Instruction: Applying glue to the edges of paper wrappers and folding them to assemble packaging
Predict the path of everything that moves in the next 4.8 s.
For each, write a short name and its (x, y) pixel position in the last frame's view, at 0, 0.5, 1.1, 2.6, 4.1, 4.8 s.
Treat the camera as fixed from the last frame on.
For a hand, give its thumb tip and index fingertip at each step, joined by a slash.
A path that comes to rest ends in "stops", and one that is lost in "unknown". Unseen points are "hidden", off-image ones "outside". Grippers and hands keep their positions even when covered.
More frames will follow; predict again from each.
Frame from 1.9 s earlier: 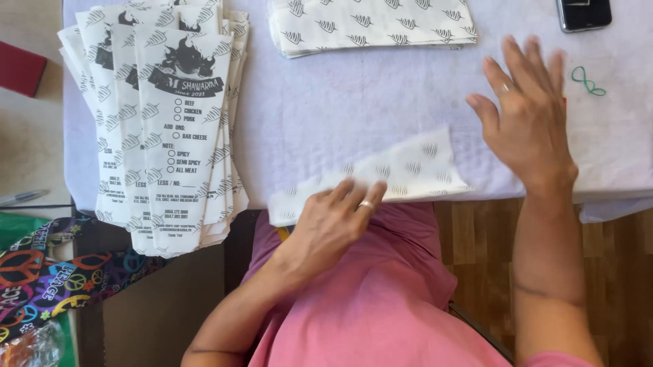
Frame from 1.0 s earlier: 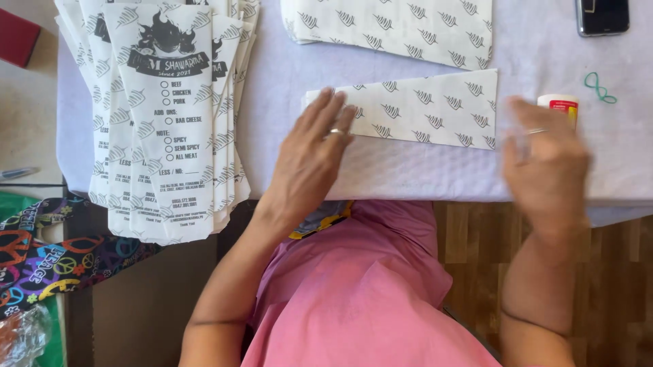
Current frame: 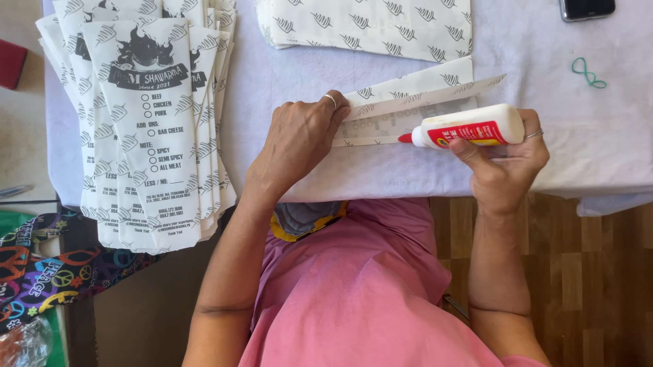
white glue bottle with red cap: (467, 129) (572, 135) (439, 129) (550, 123) stops
printed paper shawarma wrapper: (388, 110) (392, 110) (388, 106) (387, 111) (385, 110) (371, 134)
left hand: (341, 109)/(332, 116) (340, 104)/(331, 111) (336, 95)/(326, 111) (369, 137)/(365, 106) (362, 137)/(333, 94) (345, 179)/(372, 150)
right hand: (452, 139)/(494, 123) (555, 137)/(617, 133) (431, 134)/(468, 129) (403, 183)/(415, 114) (415, 121)/(446, 60) (442, 97)/(461, 57)

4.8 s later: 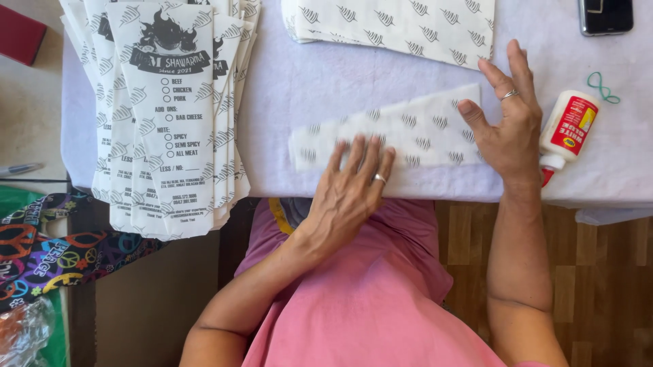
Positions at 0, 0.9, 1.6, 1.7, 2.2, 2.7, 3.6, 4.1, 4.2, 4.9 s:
white glue bottle with red cap: (567, 131) (567, 131) (577, 131) (589, 133) (494, 148) (564, 150) (409, 136) (434, 132) (513, 130) (557, 133)
printed paper shawarma wrapper: (388, 133) (308, 127) (174, 121) stops
printed paper shawarma wrapper: (394, 24) (416, 64) (398, 112) (398, 113) (397, 112) (400, 115) (393, 109) (399, 109) (395, 116) (392, 113)
left hand: (359, 176)/(389, 148) (264, 153)/(247, 130) (371, 149)/(375, 123) (370, 144)/(373, 131) (353, 123)/(356, 133) (360, 113)/(350, 118) (360, 99)/(353, 108) (367, 104)/(333, 119) (365, 119)/(353, 123) (376, 183)/(380, 132)
right hand: (461, 100)/(483, 62) (468, 90)/(448, 83) (559, 131)/(582, 125) (585, 136)/(607, 132) (482, 154)/(526, 151) (550, 148)/(596, 167) (403, 143)/(438, 140) (433, 141)/(472, 113) (512, 134)/(572, 115) (403, 193)/(421, 127)

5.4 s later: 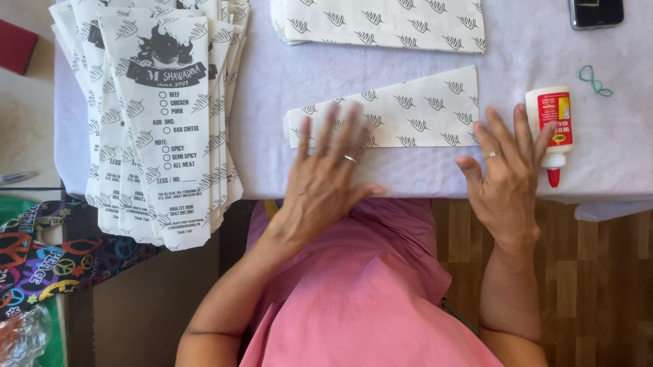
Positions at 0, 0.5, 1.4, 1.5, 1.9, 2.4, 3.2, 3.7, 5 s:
white glue bottle with red cap: (550, 127) (550, 127) (550, 127) (550, 127) (547, 126) (575, 120) (583, 123) (477, 116) (557, 112)
printed paper shawarma wrapper: (386, 114) (385, 112) (165, 114) (167, 108) stops
printed paper shawarma wrapper: (383, 21) (383, 21) (391, 89) (393, 94) (393, 96) (394, 95) (398, 96) (398, 94) (389, 97)
left hand: (387, 191)/(370, 122) (395, 202)/(388, 139) (136, 115)/(136, 110) (154, 127)/(146, 112) (365, 125)/(374, 93) (354, 116)/(361, 119) (359, 90)/(347, 98) (354, 84)/(346, 95) (367, 159)/(379, 120)
right hand: (458, 161)/(476, 128) (433, 132)/(445, 68) (453, 109)/(426, 97) (459, 130)/(439, 103) (549, 124)/(584, 97) (571, 130)/(612, 104) (575, 121)/(625, 114) (471, 121)/(507, 117) (462, 121)/(484, 90)

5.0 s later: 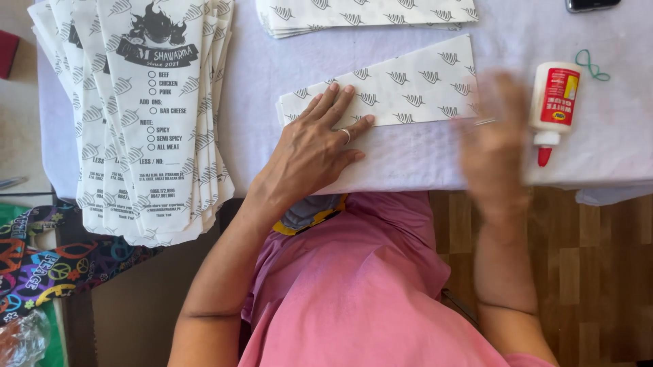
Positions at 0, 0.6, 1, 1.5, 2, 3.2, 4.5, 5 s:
white glue bottle with red cap: (554, 105) (554, 105) (554, 105) (554, 105) (554, 105) (563, 124) (543, 107) (384, 118)
printed paper shawarma wrapper: (381, 92) (379, 97) (371, 129) (160, 111) (146, 111) stops
printed paper shawarma wrapper: (369, 11) (369, 11) (369, 11) (362, 8) (381, 93) (386, 93) (389, 88) (379, 82)
left hand: (361, 155)/(371, 116) (319, 160)/(265, 118) (345, 165)/(375, 138) (120, 117)/(127, 124) (333, 119)/(330, 99) (349, 121)/(349, 124) (343, 93)/(330, 104) (332, 77)/(323, 93)
right hand: (455, 113)/(476, 81) (438, 157)/(472, 97) (466, 92)/(482, 75) (411, 19)/(393, 9) (525, 100)/(539, 68) (558, 130)/(607, 111) (534, 105)/(574, 106) (379, 123)/(411, 115)

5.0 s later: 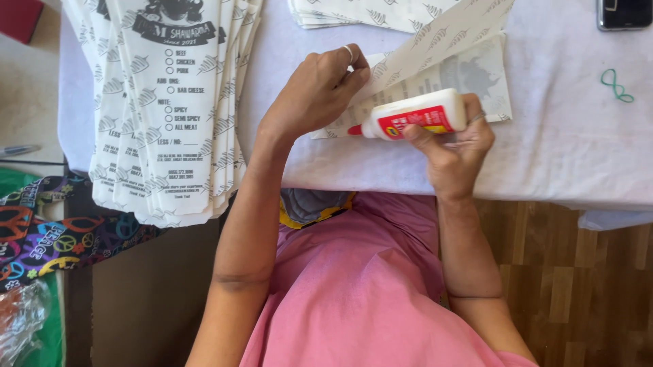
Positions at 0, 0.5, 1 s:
white glue bottle with red cap: (413, 116) (541, 107) (590, 118)
printed paper shawarma wrapper: (410, 80) (413, 95) (412, 96)
left hand: (362, 71)/(350, 86) (381, 106)/(372, 103) (372, 120)/(396, 106)
right hand: (405, 122)/(438, 117) (559, 115)/(590, 85) (516, 119)/(540, 96)

